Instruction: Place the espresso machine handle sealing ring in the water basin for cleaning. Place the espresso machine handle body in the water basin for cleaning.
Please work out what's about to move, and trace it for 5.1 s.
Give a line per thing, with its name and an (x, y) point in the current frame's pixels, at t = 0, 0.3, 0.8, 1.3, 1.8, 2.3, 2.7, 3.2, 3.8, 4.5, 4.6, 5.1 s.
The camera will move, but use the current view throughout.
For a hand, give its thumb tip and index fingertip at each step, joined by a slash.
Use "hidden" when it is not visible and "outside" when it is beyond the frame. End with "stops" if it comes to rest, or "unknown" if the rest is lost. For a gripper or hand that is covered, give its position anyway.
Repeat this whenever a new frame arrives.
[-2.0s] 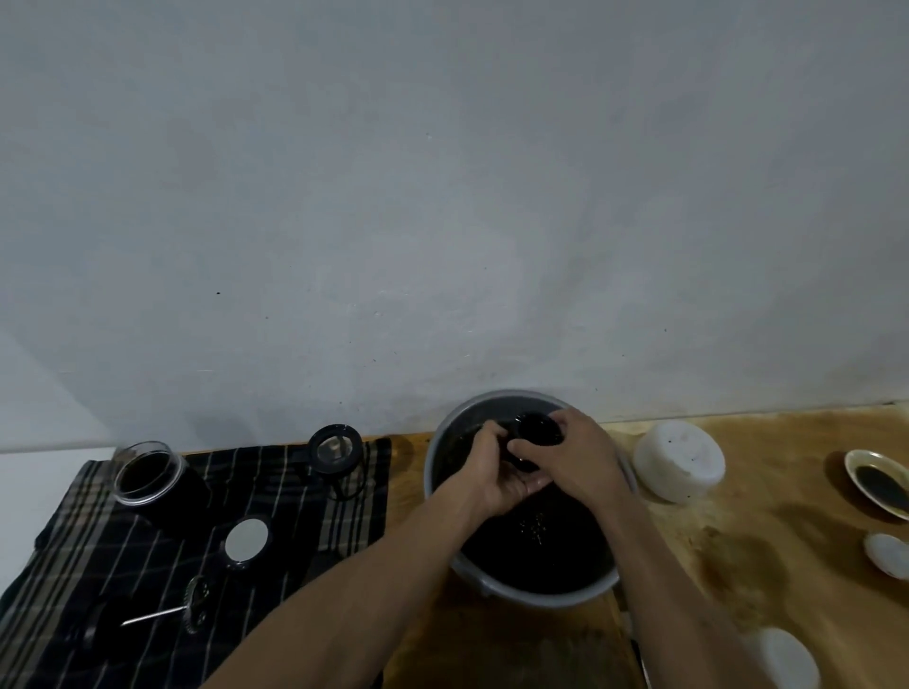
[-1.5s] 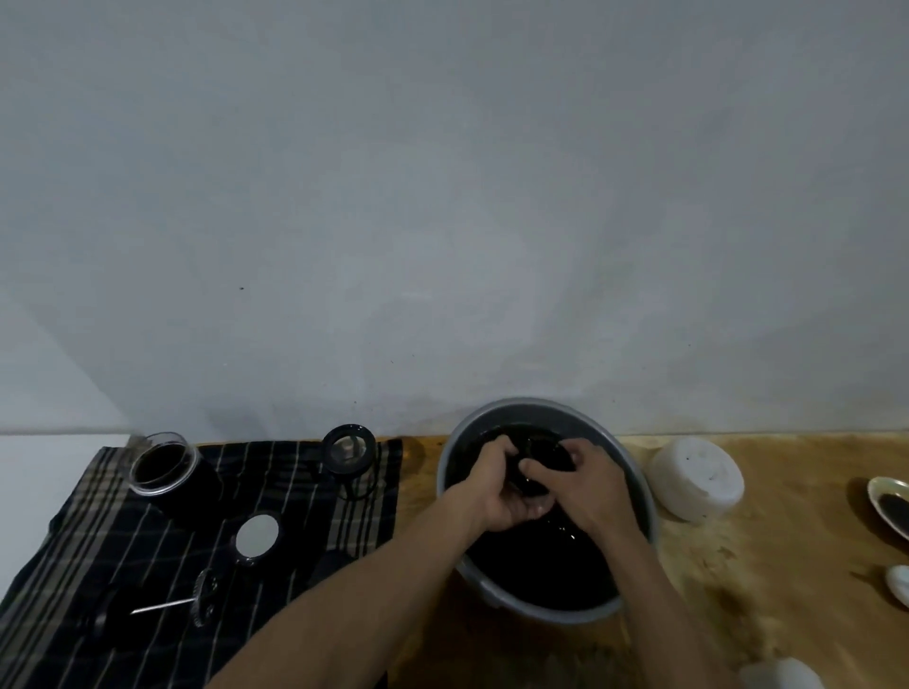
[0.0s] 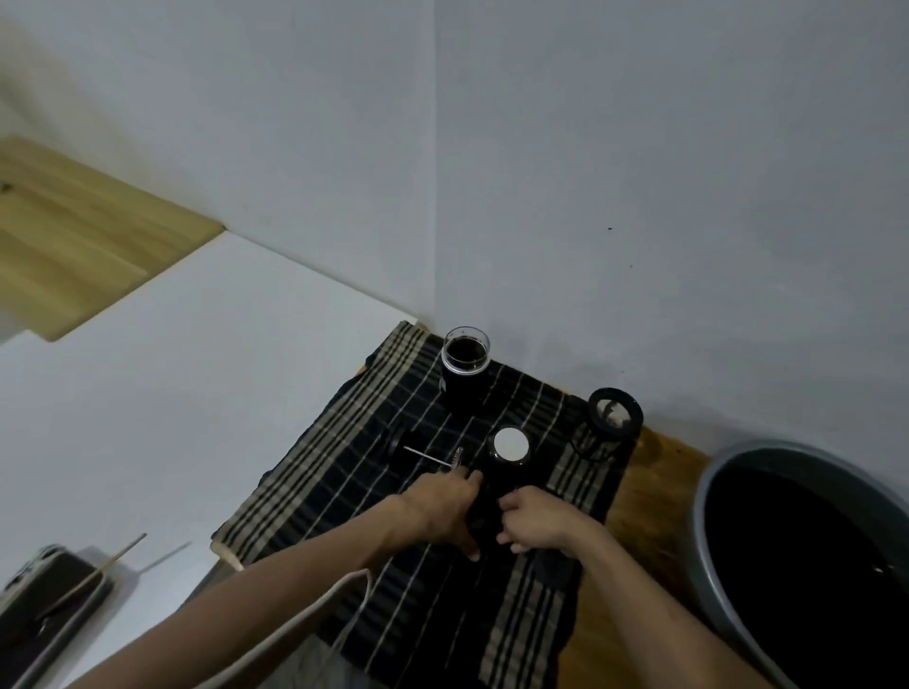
black canister with clear glass rim: (464, 368) (464, 368) (471, 362) (625, 353) (856, 524) (789, 556) (770, 559) (788, 537) (883, 520) (813, 546) (803, 547) (781, 544)
left hand: (472, 555)/(472, 481) (441, 426)/(423, 410) (480, 395)/(469, 353) (569, 322)/(607, 359) (781, 477)/(786, 506) (742, 509)/(733, 536) (728, 518)/(730, 551) (740, 496)/(742, 516) outside (763, 483)/(728, 494) (755, 489)/(720, 499) (734, 488)/(719, 522)
right hand: (512, 521)/(495, 521) (517, 428)/(503, 428) (459, 381)/(486, 326) (668, 300)/(687, 308) outside (848, 518)/(836, 562) (822, 515)/(816, 559) (847, 556)/(867, 528) (873, 614)/(875, 551) outside/(876, 605) outside/(868, 604) (867, 530)/(846, 586)

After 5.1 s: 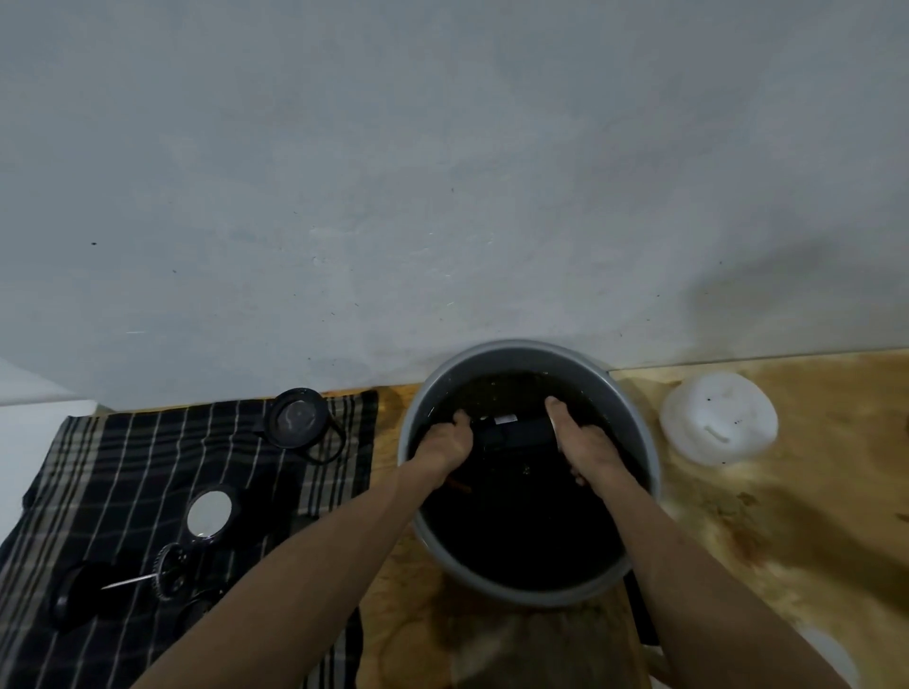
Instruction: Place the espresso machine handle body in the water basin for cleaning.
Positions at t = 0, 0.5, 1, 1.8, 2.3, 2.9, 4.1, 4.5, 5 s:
black canister with clear glass rim: (511, 435) (509, 446) (534, 421) (528, 423) (500, 447) (518, 439) (547, 448) (545, 441) (526, 409)
left hand: (458, 409)/(466, 443) (479, 411)/(483, 435) (500, 357)/(491, 352) (527, 405)/(543, 444) (506, 421)/(515, 438) (485, 391)/(474, 422) (549, 373)/(494, 348) (498, 384)/(493, 410) (489, 395)/(531, 451)
right hand: (551, 393)/(563, 442) (547, 468)/(551, 413) (537, 492)/(569, 412) (511, 465)/(544, 390) (554, 408)/(556, 404) (568, 409)/(556, 423) (570, 426)/(559, 422) (581, 410)/(580, 433) (505, 444)/(566, 394)

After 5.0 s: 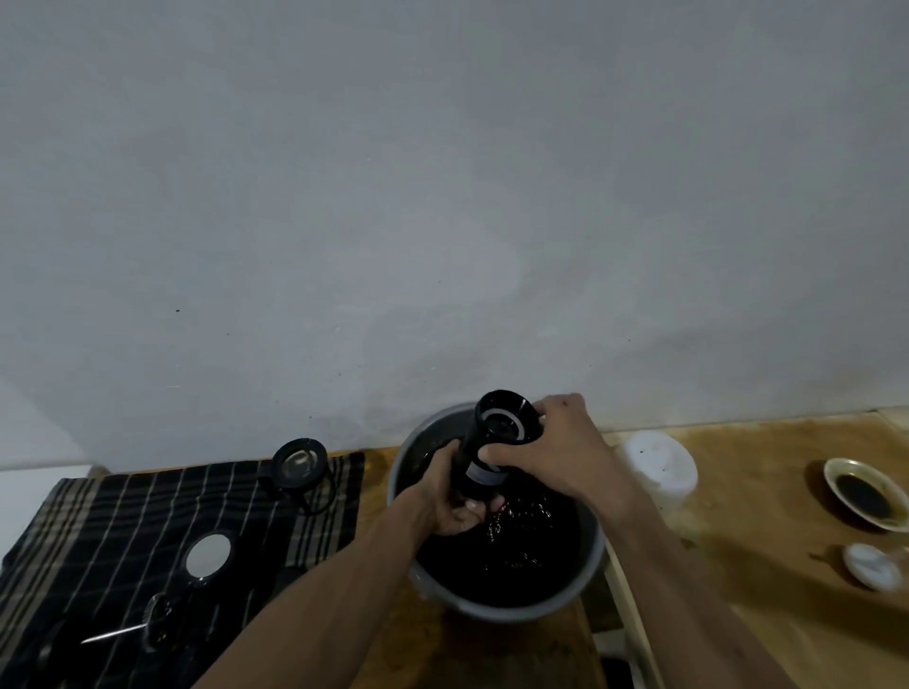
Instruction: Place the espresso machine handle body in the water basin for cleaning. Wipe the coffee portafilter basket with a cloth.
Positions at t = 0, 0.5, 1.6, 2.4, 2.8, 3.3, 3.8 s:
black canister with clear glass rim: (494, 443) (499, 420) (510, 447) (300, 414) (95, 438) (103, 482) (123, 488)
left hand: (464, 442)/(500, 486) (502, 428)/(522, 478) (553, 410)/(503, 313) (334, 366)/(321, 328) (119, 406)/(124, 367) (130, 486)/(121, 450) (134, 497)/(132, 451)
right hand: (479, 454)/(523, 425) (476, 422)/(529, 374) (470, 499)/(532, 436) (312, 440)/(334, 402) (130, 464)/(161, 409) (140, 513)/(160, 463) (168, 516)/(188, 473)

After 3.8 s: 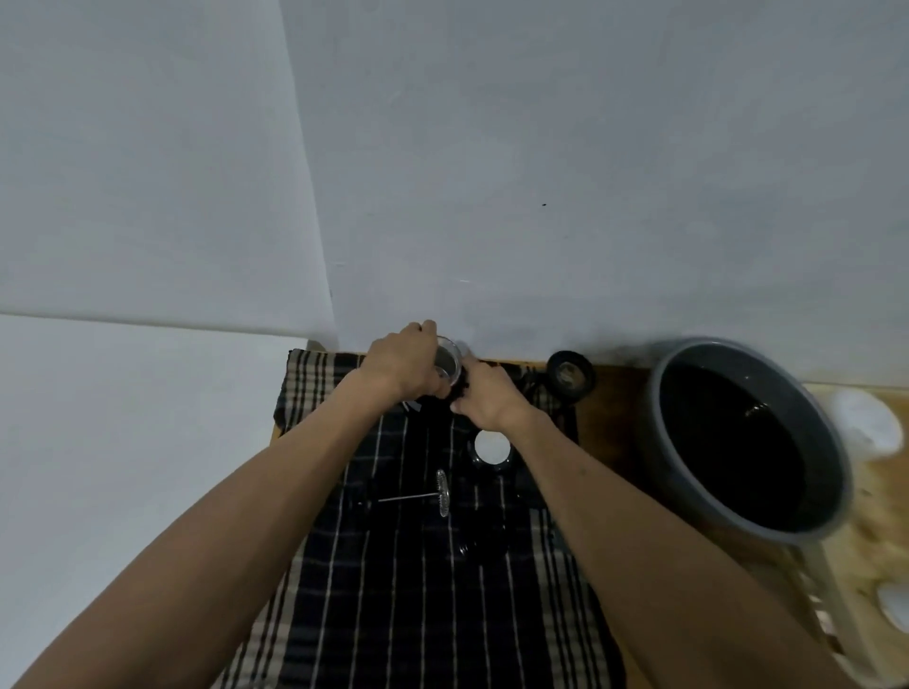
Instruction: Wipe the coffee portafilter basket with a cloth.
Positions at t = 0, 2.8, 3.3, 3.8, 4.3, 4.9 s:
glass French press beaker with black frame: (568, 378) hidden (542, 387) (578, 384) (636, 393) (646, 388)
beige cloth: hidden (573, 369) (566, 381) (671, 363) (630, 419) (638, 447)
left hand: (446, 388)/(426, 342) (532, 393)/(527, 396) (536, 390)/(537, 391) (578, 350)/(573, 362) (602, 377)/(609, 388) (603, 362)/(605, 386)
right hand: (457, 407)/(456, 368) (564, 382)/(555, 347) (563, 376)/(567, 363) (671, 369)/(662, 369) (631, 432)/(656, 398) (622, 474)/(670, 425)

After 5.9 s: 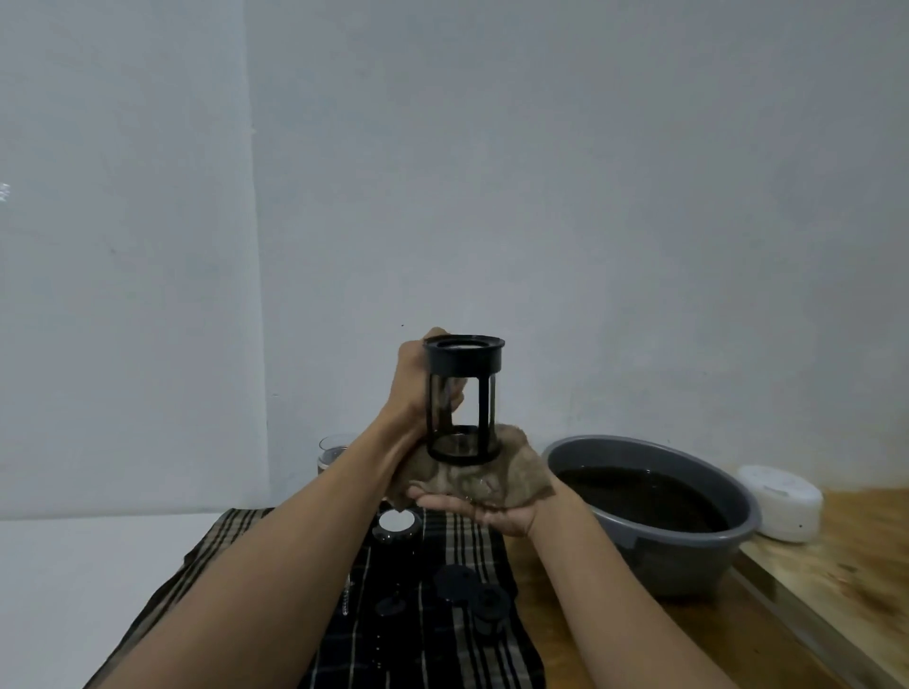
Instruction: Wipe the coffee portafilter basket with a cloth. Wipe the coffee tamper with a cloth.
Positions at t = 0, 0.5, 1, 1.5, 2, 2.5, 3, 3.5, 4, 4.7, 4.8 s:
glass French press beaker with black frame: (463, 401) (471, 377) (466, 378) (449, 386) (447, 389) (441, 405) (445, 403) (463, 370) (431, 370) (470, 393) (463, 381)
beige cloth: (476, 476) (530, 418) (497, 414) (499, 380) (479, 410) (444, 412) (438, 409) (456, 374) (470, 403) (498, 395) (487, 388)
left hand: (447, 353)/(440, 372) (426, 378)/(442, 375) (435, 312)/(446, 354) (433, 365)/(437, 375) (418, 337)/(426, 357) (430, 359)/(432, 373) (431, 317)/(450, 361) (400, 335)/(443, 378) (386, 375)/(406, 376) (414, 334)/(416, 368) (405, 328)/(406, 362)
right hand: (464, 444)/(421, 469) (534, 366)/(496, 369) (483, 432)/(477, 446) (474, 397)/(517, 363) (477, 404)/(477, 418) (449, 481)/(452, 457) (484, 462)/(465, 463) (489, 435)/(449, 416) (489, 467)/(467, 399) (508, 304)/(451, 342) (502, 317)/(439, 354)

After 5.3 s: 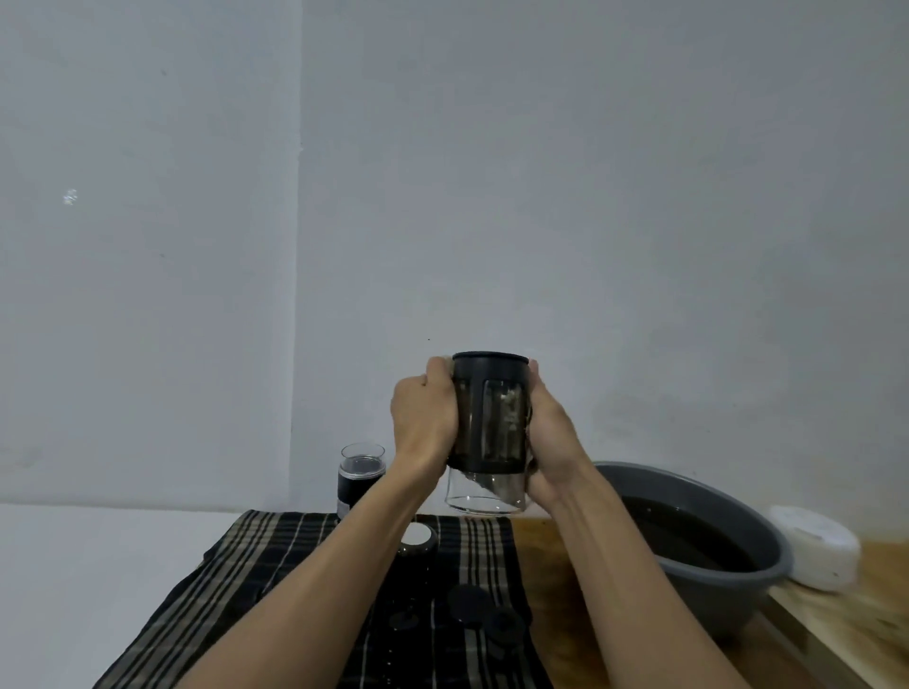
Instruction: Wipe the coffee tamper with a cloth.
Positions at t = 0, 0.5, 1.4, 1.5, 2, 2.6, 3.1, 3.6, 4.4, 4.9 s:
glass French press beaker with black frame: (489, 426) (463, 441) (450, 398) (448, 394) (402, 405) (482, 430) (482, 472) (471, 506) hidden hidden
beige cloth: (508, 433) (499, 363) (501, 440) (495, 450) (518, 460) (515, 483) (502, 497) (491, 522) (477, 494) (464, 479)
metal plunger with black lid: (344, 597) (344, 597) (344, 597) (344, 597) (344, 597) (344, 597) (344, 597) (344, 597) (344, 597) (315, 604)
left hand: (436, 369)/(439, 399) (429, 367)/(440, 410) (385, 378)/(403, 409) (378, 370)/(397, 401) (358, 421)/(373, 408) (461, 375)/(452, 417) (475, 433)/(464, 449) (468, 474)/(451, 490) (318, 497)/(289, 522) (310, 563)/(281, 600)
right hand: (530, 362)/(471, 393) (501, 367)/(478, 391) (508, 436)/(491, 434) (505, 437)/(494, 436) (517, 401)/(524, 407) (527, 419)/(529, 442) (514, 441)/(521, 453) (494, 473)/(503, 488) (484, 478)/(478, 470) (497, 459)/(470, 444)

